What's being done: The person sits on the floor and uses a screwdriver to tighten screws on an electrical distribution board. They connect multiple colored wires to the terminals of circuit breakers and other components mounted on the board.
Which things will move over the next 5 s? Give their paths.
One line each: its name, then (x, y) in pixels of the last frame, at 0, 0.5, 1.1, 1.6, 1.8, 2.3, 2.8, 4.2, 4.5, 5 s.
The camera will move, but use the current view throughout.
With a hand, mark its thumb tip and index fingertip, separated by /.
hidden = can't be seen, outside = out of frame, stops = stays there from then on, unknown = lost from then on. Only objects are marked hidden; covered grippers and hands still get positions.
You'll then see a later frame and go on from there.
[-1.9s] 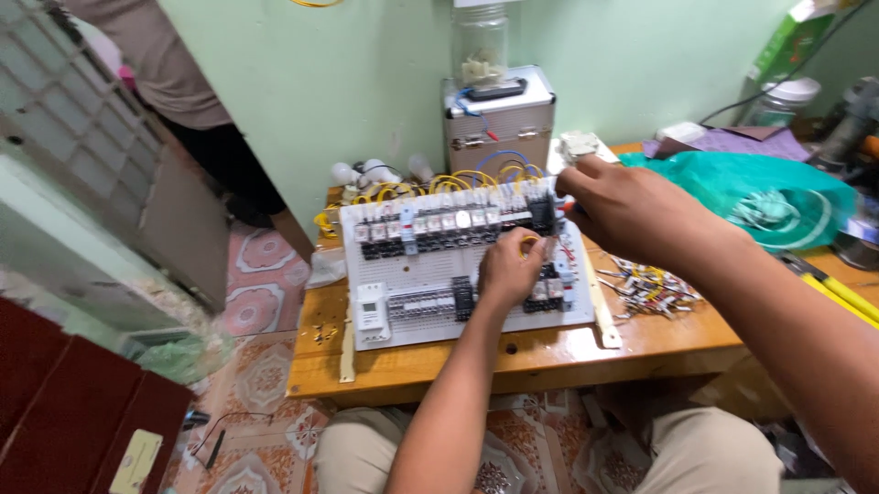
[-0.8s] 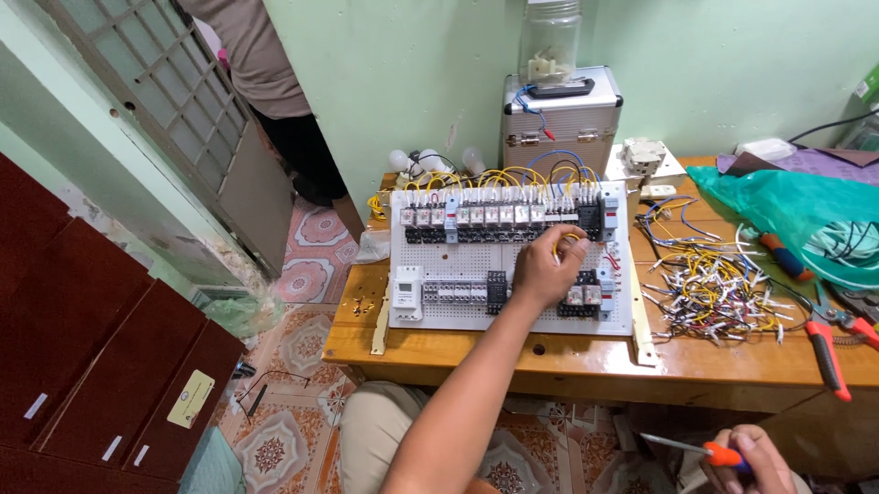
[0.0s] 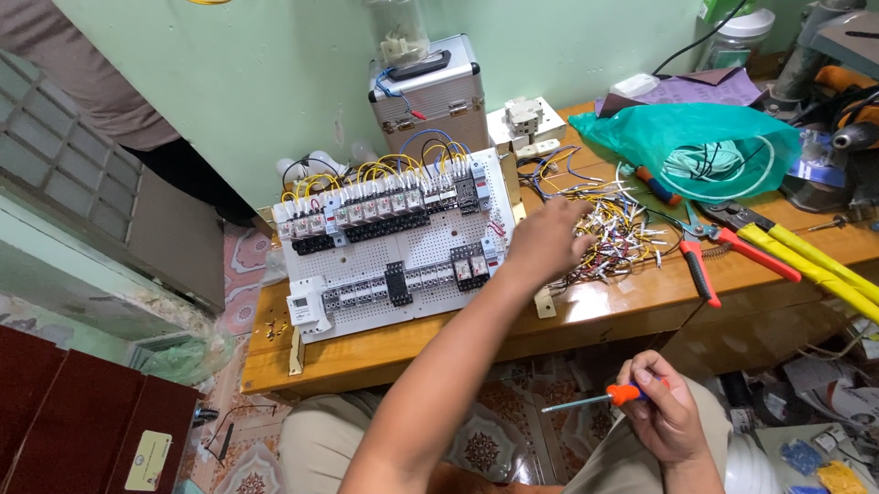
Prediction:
orange and blue screwdriver: (621, 394) (621, 302) (510, 246) (476, 233) (458, 235) (464, 239) (473, 234) (481, 233) (476, 235) (475, 211)
left hand: (596, 240)/(591, 208) (487, 222)/(486, 229) (485, 226)/(481, 230) (478, 231)/(481, 222) (475, 232)/(479, 223) (474, 231)/(477, 220) (480, 222)/(479, 221) (481, 230)/(479, 224) (480, 230)/(479, 223) (490, 230)/(478, 224)
right hand: (640, 373)/(637, 377) (648, 292)/(661, 300) (521, 249)/(525, 244) (458, 226)/(475, 219) (465, 236)/(450, 227) (476, 248)/(447, 222) (475, 239)/(472, 223) (487, 239)/(479, 214) (485, 242)/(483, 226) (477, 218)/(483, 199)

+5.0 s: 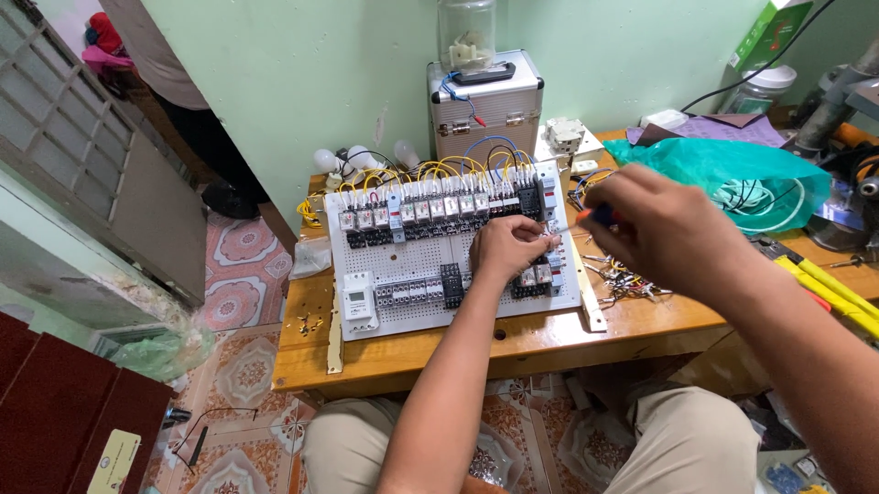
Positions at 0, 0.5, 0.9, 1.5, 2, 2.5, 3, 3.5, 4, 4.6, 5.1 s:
orange and blue screwdriver: (585, 217) (593, 197) (584, 199) (566, 206) (582, 199) (585, 200) (582, 197) (587, 200) (584, 205) (587, 207) (589, 210)
left hand: (560, 239)/(542, 233) (549, 230)/(544, 234) (546, 234)/(542, 233) (547, 235)/(542, 233) (538, 235)/(548, 231) (543, 230)/(553, 233) (551, 241)/(555, 250) (552, 297)/(556, 296) (558, 307)/(561, 309) stops
right hand: (585, 224)/(596, 205) (596, 199)/(613, 181) (588, 202)/(600, 188) (565, 215)/(574, 201) (585, 204)/(588, 186) (586, 196)/(593, 189) (579, 204)/(587, 187) (595, 199)/(596, 172) (587, 202)/(593, 181) (592, 215)/(593, 188) (592, 230)/(589, 190)

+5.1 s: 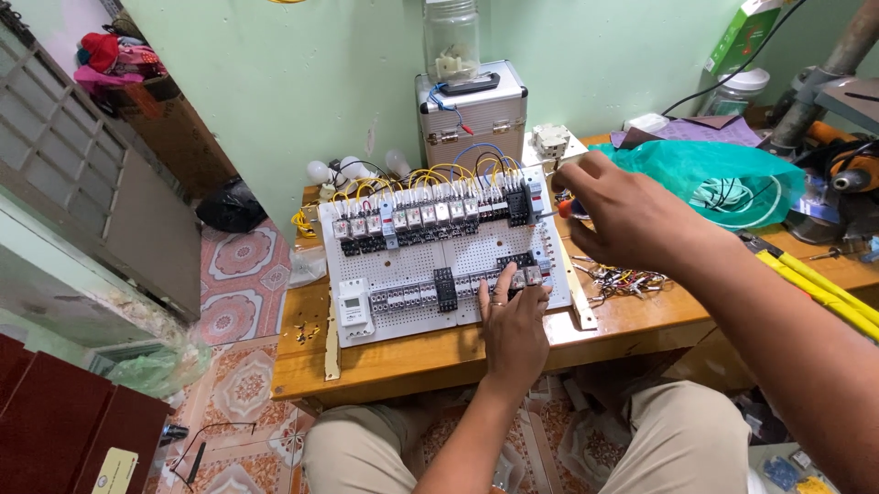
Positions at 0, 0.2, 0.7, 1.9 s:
orange and blue screwdriver: (566, 209) (560, 206) (559, 210) (641, 424)
left hand: (546, 300)/(546, 304) (545, 301)/(547, 304) (545, 300)/(547, 303) (546, 394)/(555, 388)
right hand: (570, 228)/(565, 190) (561, 210)/(567, 189) (564, 217)/(568, 204) (663, 421)/(649, 419)

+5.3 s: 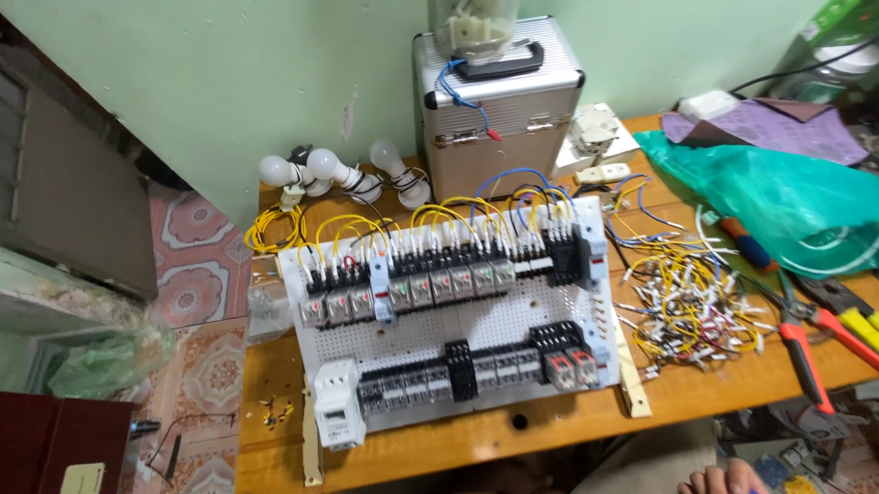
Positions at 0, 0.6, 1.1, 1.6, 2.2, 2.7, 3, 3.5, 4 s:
orange and blue screwdriver: hidden (742, 470) (832, 400) (710, 265) (679, 247) (669, 253) (668, 253) (663, 239) (667, 236)
looped blue wire: (514, 172) (514, 172) (514, 172) (539, 183) (567, 195) (568, 195) (559, 177) (547, 157) (561, 179)
right hand: (760, 483)/(742, 493) (783, 475)/(775, 457) outside/(872, 424) (718, 301)/(765, 252) (704, 276)/(699, 239) (672, 278)/(670, 255) (686, 282)/(664, 249) (660, 259)/(686, 229) (675, 256)/(686, 215)

